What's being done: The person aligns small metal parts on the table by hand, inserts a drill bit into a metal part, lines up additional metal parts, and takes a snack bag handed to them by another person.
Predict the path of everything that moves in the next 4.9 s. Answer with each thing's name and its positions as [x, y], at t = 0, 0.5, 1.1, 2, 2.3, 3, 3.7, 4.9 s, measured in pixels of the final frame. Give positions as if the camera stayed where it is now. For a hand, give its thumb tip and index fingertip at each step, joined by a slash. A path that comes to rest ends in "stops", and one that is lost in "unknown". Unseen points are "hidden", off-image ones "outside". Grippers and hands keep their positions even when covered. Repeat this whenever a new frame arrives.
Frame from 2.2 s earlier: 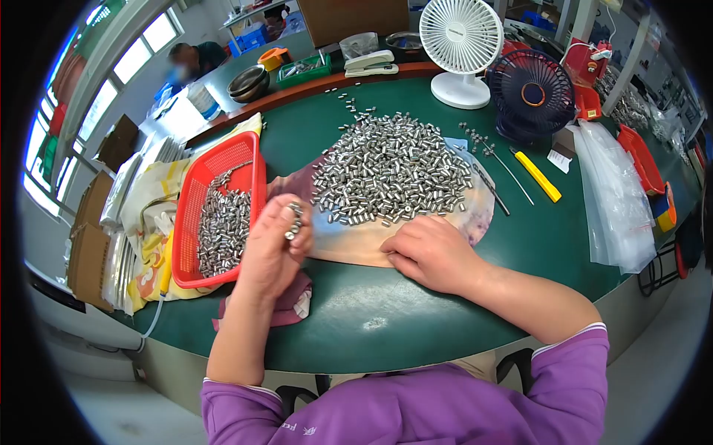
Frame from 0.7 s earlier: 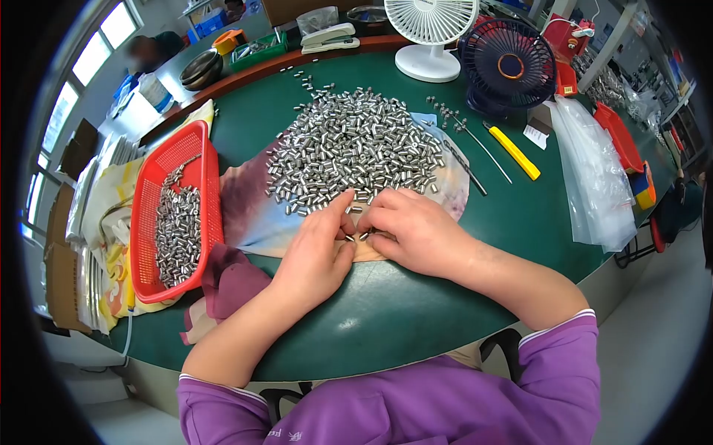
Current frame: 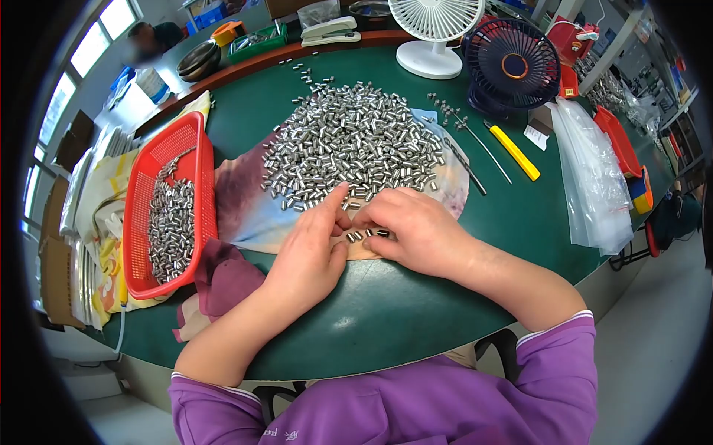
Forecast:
row of small silver metal cylinders: [361, 236] [362, 238] [359, 237] [353, 238] [342, 241] [358, 239] stops
left hand: [337, 245]/[343, 186] [342, 246]/[346, 188] [349, 251]/[346, 187] [320, 241]/[330, 178] [315, 240]/[325, 181] [346, 246]/[344, 189] [353, 256]/[352, 197] [346, 256]/[345, 196]
right hand: [370, 241]/[366, 227] [372, 246]/[374, 233] [387, 238]/[382, 226] [377, 240]/[378, 232] [372, 245]/[370, 239] [371, 243]/[369, 230] [374, 251]/[374, 235] [369, 251]/[368, 237]

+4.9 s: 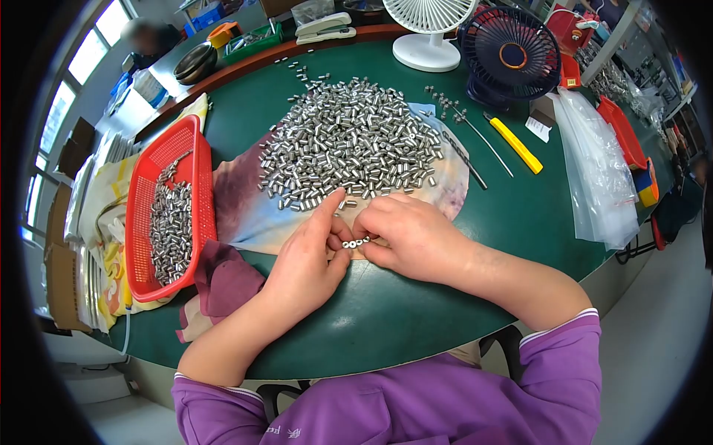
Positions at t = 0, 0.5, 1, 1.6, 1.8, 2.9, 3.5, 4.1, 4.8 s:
row of small silver metal cylinders: [355, 243] [355, 242] hidden hidden hidden [321, 218] [323, 218] [309, 215] hidden
left hand: [343, 255]/[340, 195] [341, 255]/[339, 194] [361, 254]/[369, 236] [355, 244]/[357, 234] [343, 239]/[346, 228] [310, 199]/[327, 211] [313, 205]/[328, 203] [292, 196]/[312, 197] [143, 241]/[137, 229]
right hand: [366, 250]/[365, 235] [369, 247]/[365, 233] [391, 218]/[375, 209] [387, 220]/[374, 213] [383, 219]/[374, 216] [386, 224]/[373, 213] [386, 225]/[374, 217] [383, 223]/[372, 211] [559, 7]/outside

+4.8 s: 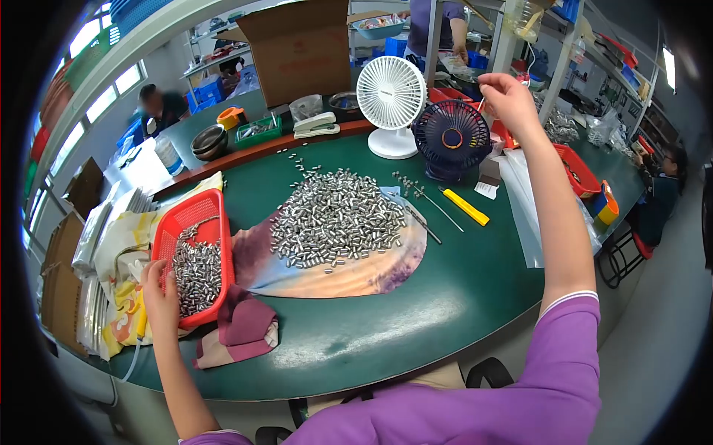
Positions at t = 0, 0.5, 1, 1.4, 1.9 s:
white printed snack bag: hidden [449, 71] [444, 69] [496, 28] [522, 326]
left hand: [171, 279]/[167, 269] [214, 355]/[203, 341] [215, 354]/[209, 343] [215, 353]/[209, 341] [345, 422]/[359, 404]
right hand: [480, 89]/[477, 83] [454, 69]/[466, 76] [456, 70]/[453, 72] [512, 45]/[509, 39] [561, 310]/[558, 312]

